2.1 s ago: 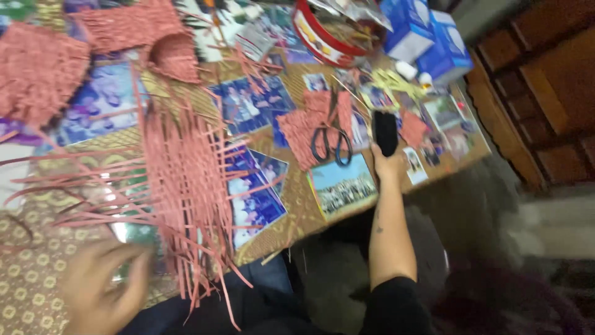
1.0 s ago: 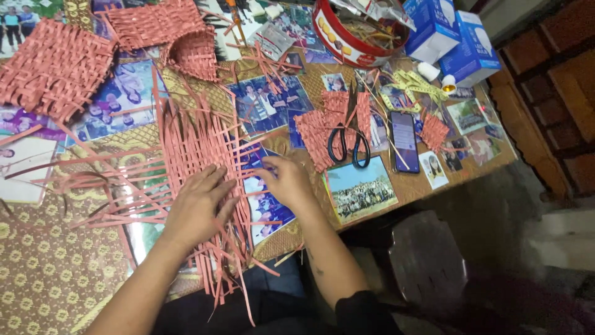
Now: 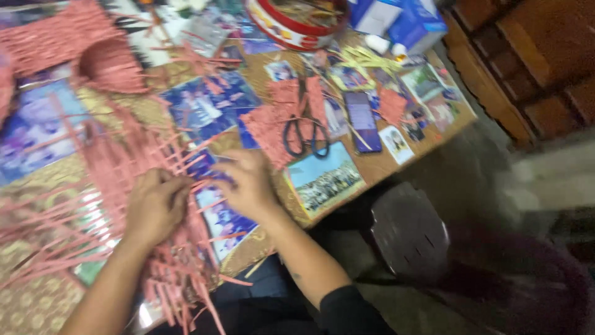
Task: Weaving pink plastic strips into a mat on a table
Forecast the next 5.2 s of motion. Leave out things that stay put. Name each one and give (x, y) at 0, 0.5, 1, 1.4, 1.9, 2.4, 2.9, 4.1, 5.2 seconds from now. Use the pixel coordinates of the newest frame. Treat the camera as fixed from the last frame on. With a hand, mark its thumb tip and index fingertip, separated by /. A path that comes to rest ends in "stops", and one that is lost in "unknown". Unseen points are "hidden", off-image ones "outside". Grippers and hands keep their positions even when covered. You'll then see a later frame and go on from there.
unfinished pink woven mat with loose strip ends: (144, 181) (136, 193) (135, 191) (131, 198) (135, 200) (140, 197) (137, 202) (116, 195) (115, 184)
left hand: (187, 191)/(192, 182) (178, 191)/(185, 182) (175, 194)/(183, 185) (179, 195)/(185, 186) (186, 196)/(189, 184) (189, 194)/(185, 190) (170, 194)/(177, 182) (161, 210)/(151, 192) (156, 195)/(147, 184)
right hand: (214, 177)/(216, 167) (196, 184)/(194, 172) (213, 177)/(215, 160) (198, 200)/(181, 178) (209, 195)/(203, 181) (202, 216)/(199, 201) (213, 204)/(202, 192) (155, 164)/(156, 165) (161, 171)/(165, 170)

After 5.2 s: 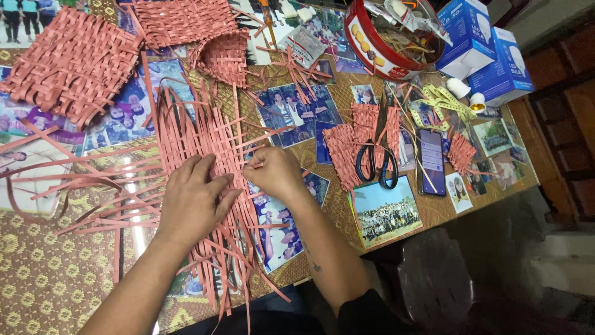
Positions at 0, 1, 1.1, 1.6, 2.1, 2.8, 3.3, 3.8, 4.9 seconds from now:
unfinished pink woven mat with loose strip ends: (204, 172) (205, 170) (204, 172) (205, 176) (202, 174) (199, 171) (200, 172) (197, 171) (210, 184)
left hand: (237, 192)/(230, 179) (237, 192)/(230, 179) (236, 193)/(229, 181) (239, 194)/(230, 182) (237, 193)/(228, 181) (232, 193)/(226, 177) (234, 193)/(226, 180) (231, 192)/(223, 177) (138, 258)/(174, 225)
right hand: (245, 170)/(248, 169) (248, 171)/(247, 172) (245, 170)/(244, 170) (244, 172)/(243, 173) (243, 174)/(244, 177) (243, 172)/(247, 176) (242, 171)/(246, 174) (237, 171)/(238, 174) (333, 184)/(330, 183)

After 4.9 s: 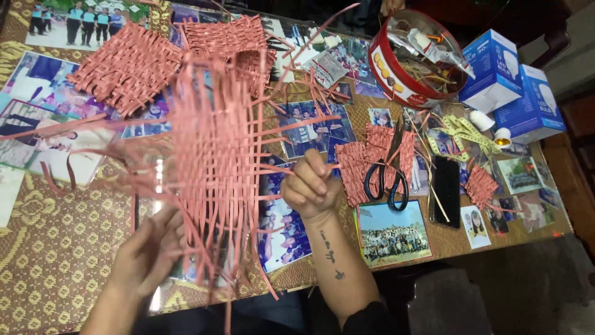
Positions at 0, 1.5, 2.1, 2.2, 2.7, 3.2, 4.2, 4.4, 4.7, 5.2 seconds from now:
unfinished pink woven mat with loose strip ends: (219, 163) (186, 135) (207, 136) (207, 135) (211, 132) (211, 134) (211, 140) (212, 142) (206, 137) (206, 136)
left hand: (150, 220)/(186, 201) (181, 154)/(208, 162) (222, 160)/(229, 156) (220, 163)/(220, 156) (233, 161)/(230, 154) (232, 162)/(224, 153) (229, 170)/(229, 159) (232, 165)/(226, 157) stops
right hand: (327, 174)/(324, 174) (234, 175)/(231, 183) (232, 171)/(231, 174) (234, 170)/(233, 174) (234, 164)/(232, 168) (238, 168)/(236, 172) (240, 175)/(237, 178) (240, 176)/(238, 180) (233, 174)/(230, 173) (233, 173)/(233, 177)

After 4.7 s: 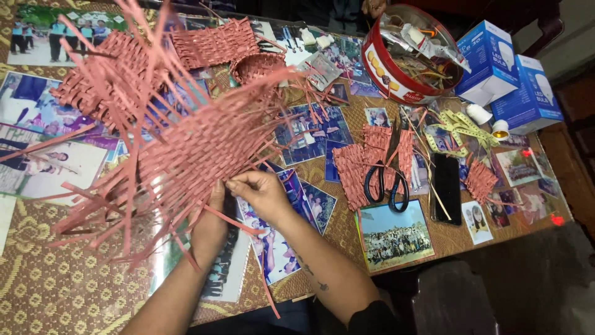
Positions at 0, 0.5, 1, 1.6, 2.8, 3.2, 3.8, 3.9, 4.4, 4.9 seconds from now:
unfinished pink woven mat with loose strip ends: (201, 149) (201, 148) (198, 145) (205, 144) (247, 169) (236, 161) (224, 164) (217, 161) (208, 157) (214, 157)
left hand: (223, 176)/(216, 167) (228, 175)/(220, 166) (223, 174)/(216, 176) (219, 180)/(215, 173) (257, 204)/(254, 197) (248, 200)/(245, 193) (245, 176)/(236, 179) (235, 175)/(227, 181) (215, 172)/(230, 182) (216, 172)/(236, 190)
right hand: (230, 185)/(228, 184) (231, 183)/(230, 187) (232, 204)/(231, 194) (230, 193)/(230, 188) (283, 152)/(280, 150) (275, 158)/(268, 160) (267, 170)/(258, 174) (264, 172)/(256, 174) (232, 184)/(231, 191) (229, 187)/(225, 194)

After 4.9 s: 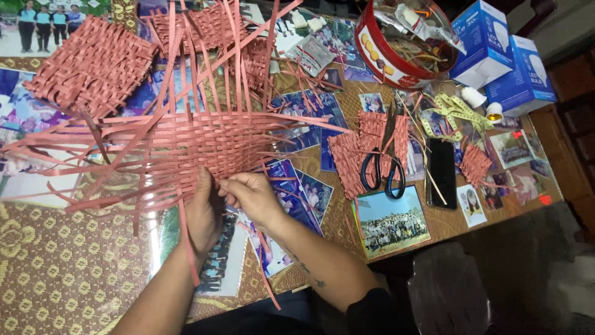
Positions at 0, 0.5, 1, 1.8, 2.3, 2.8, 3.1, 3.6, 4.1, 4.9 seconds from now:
unfinished pink woven mat with loose strip ends: (205, 152) (205, 152) (190, 148) (200, 152) (204, 150) (204, 151) (210, 155) (224, 156) (236, 161) (218, 163)
left hand: (207, 167)/(230, 186) (212, 160)/(232, 175) (200, 148)/(211, 157) (203, 159)/(222, 179) (199, 155)/(230, 180) (220, 158)/(223, 162) (221, 172)/(215, 167) (233, 177)/(223, 170) (241, 189)/(230, 182) (242, 177)/(230, 168)
right hand: (222, 182)/(218, 189) (222, 179)/(216, 185) (216, 185)/(217, 175) (216, 187)/(218, 186) (217, 185)/(221, 185) (219, 181)/(231, 176) (236, 172)/(235, 157) (248, 162)/(245, 163) (277, 148)/(272, 150) (233, 176)/(234, 173)

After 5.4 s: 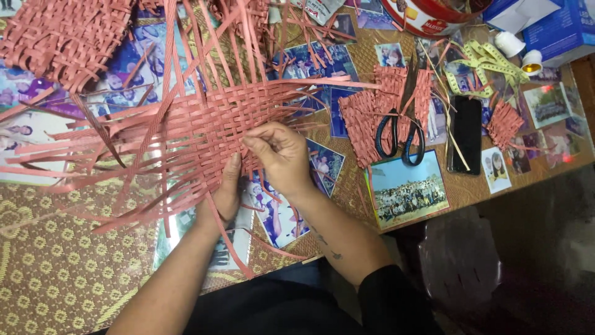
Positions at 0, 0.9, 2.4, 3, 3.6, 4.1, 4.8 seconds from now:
unfinished pink woven mat with loose strip ends: (210, 130) (194, 130) (193, 123) (193, 127) stops
left hand: (243, 154)/(230, 137) (222, 153)/(212, 141) (210, 135)/(219, 127) (212, 144)/(218, 126) (189, 141)/(218, 137) (207, 147)/(221, 133) (193, 138)/(224, 145)
right hand: (247, 138)/(247, 133) (249, 135)/(245, 142) (224, 151)/(226, 146) (226, 157)/(225, 151) stops

